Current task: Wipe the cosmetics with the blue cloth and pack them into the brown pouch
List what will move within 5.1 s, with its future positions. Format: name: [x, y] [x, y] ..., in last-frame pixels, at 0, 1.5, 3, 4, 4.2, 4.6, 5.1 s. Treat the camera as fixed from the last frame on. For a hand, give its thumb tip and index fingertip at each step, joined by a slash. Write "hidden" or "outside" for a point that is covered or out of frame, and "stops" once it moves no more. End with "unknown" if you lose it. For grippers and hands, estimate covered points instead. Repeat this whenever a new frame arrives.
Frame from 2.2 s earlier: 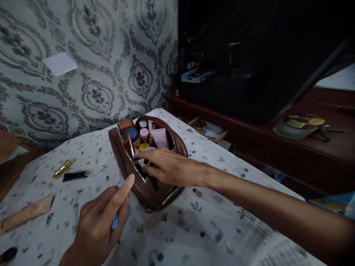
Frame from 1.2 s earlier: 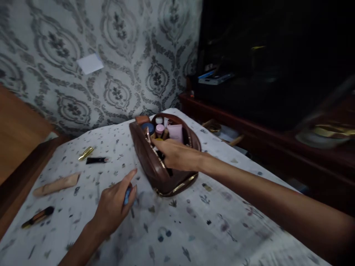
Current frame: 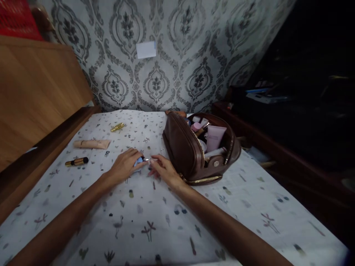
blue cloth: [139, 160] [131, 165] [120, 169] [123, 172] stops
black tube with silver cap: [143, 160] [140, 167] [134, 171] [134, 175] stops
left hand: [145, 161]/[142, 158] [133, 167]/[135, 164] [122, 174]/[123, 170] [124, 179]/[128, 172] stops
right hand: [149, 160]/[149, 159] [146, 170]/[150, 172] [147, 173]/[150, 171] [148, 174]/[149, 171] [150, 170]/[152, 168] [150, 168]/[153, 170] [151, 172]/[149, 167]

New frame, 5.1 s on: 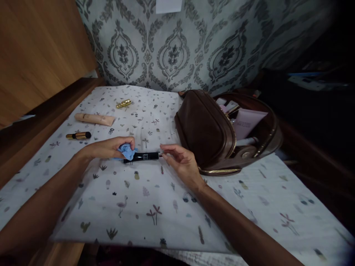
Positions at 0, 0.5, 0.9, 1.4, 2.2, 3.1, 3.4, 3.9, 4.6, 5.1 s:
blue cloth: [126, 152] [126, 152] [127, 152] [128, 152] [136, 157] [140, 163] [142, 149] [150, 144] [188, 142] [225, 144]
black tube with silver cap: [144, 156] [144, 155] [145, 155] [145, 156] [147, 159] [162, 157] [174, 181] [179, 177] [271, 171] [347, 169]
left hand: [131, 159]/[133, 152] [131, 158]/[132, 151] [131, 158]/[132, 151] [132, 159]/[133, 151] [138, 165]/[141, 157] [146, 168]/[144, 158] [149, 150]/[144, 143] [155, 145]/[150, 134] [197, 139]/[183, 128] [213, 142]/[245, 135]
right hand: [162, 155]/[160, 149] [162, 154]/[159, 148] [162, 151]/[161, 155] [164, 148]/[167, 161] [162, 153]/[159, 150] [167, 151]/[162, 147] [169, 162]/[159, 166] [180, 163]/[162, 163] [320, 192]/[276, 169] outside

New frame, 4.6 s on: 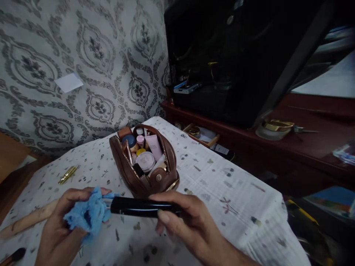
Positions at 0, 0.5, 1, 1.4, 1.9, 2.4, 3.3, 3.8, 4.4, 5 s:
blue cloth: [89, 214] [125, 190] [126, 192] [127, 194] [125, 194] [125, 195] [122, 195] [61, 177] [74, 187] [89, 190]
black tube with silver cap: [141, 208] [191, 163] [170, 156] [151, 157] [140, 154] [140, 163] [146, 163] [143, 165] [139, 167] [139, 167]
shiny gold cosmetic tube: [68, 175] [68, 175] [68, 175] [68, 175] [68, 175] [68, 175] [68, 175] [70, 171] [79, 174] [99, 180]
left hand: [94, 207]/[86, 199] [120, 191]/[137, 171] [116, 193]/[135, 172] [120, 193]/[135, 174] [119, 193]/[133, 176] [117, 195]/[132, 177] [113, 196]/[125, 174] [68, 177]/[64, 173] [71, 190]/[77, 182] [82, 199]/[90, 183]
right hand: [160, 213]/[150, 199] [205, 163]/[195, 159] [183, 161]/[175, 152] [162, 162]/[150, 152] [148, 157]/[140, 151] [142, 170]/[134, 161] [143, 158]/[142, 162] [133, 163]/[130, 162] [102, 238]/[95, 238] [107, 221]/[99, 218]

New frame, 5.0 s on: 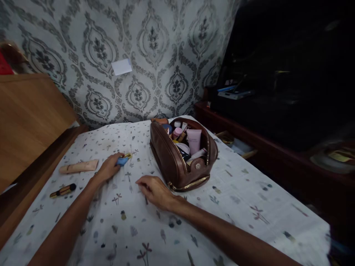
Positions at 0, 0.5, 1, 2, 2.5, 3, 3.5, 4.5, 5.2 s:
blue cloth: [122, 161] [133, 185] [131, 176] [125, 178] [123, 188] [123, 188] [128, 189] [140, 191] [148, 194]
shiny gold cosmetic tube: [128, 156] [145, 179] [145, 179] [139, 181] [139, 186] [135, 185] [141, 185] [164, 178] [179, 132]
left hand: [117, 166]/[123, 156] [133, 186]/[139, 176] [136, 180]/[133, 182] [131, 176]/[134, 176] [131, 185]/[135, 176] [132, 185]/[128, 183] unknown
right hand: [141, 187]/[134, 184] [141, 179]/[138, 181] [141, 185]/[139, 175] [141, 178]/[148, 190] [144, 178]/[141, 197] [133, 199]/[139, 193] [137, 198]/[135, 177] [162, 181]/[160, 171] [181, 132]/[177, 131]

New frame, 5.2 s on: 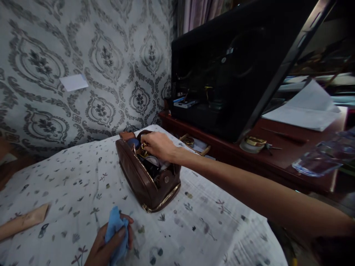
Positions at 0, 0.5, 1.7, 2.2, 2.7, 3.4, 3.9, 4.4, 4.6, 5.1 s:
blue cloth: [117, 233] hidden [100, 214] hidden hidden [81, 228] [73, 235] [64, 244] [69, 243] [73, 241]
shiny gold cosmetic tube: [144, 146] [145, 149] hidden [143, 154] stops
gold and black makeup stick: outside outside outside hidden hidden [108, 209] [111, 210] [108, 203] [108, 206] [112, 206]
right hand: [146, 146]/[143, 145] [145, 143]/[144, 142] [113, 170]/[115, 169] [84, 251]/[87, 255] [89, 238]/[89, 227] [97, 215]/[101, 216] [91, 235]/[94, 221] [98, 217]/[101, 212] [95, 220]/[100, 215] [99, 211]/[101, 217]

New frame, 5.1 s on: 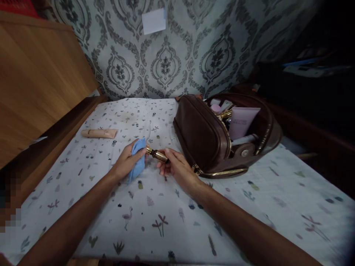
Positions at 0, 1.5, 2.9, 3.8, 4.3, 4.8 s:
blue cloth: [138, 157] [136, 162] [151, 171] [140, 165] [142, 162] [145, 159]
gold and black makeup stick: [157, 154] [149, 166] [159, 157] [202, 156] [303, 86] [235, 100]
left hand: [148, 147]/[148, 149] [145, 145]/[147, 156] [159, 168]/[162, 158] [149, 149]/[148, 155] unknown
right hand: [163, 147]/[157, 154] [150, 163]/[150, 170] [161, 150]/[161, 147] [187, 160]/[186, 161] [254, 101]/[247, 97] [227, 106]/[217, 108]

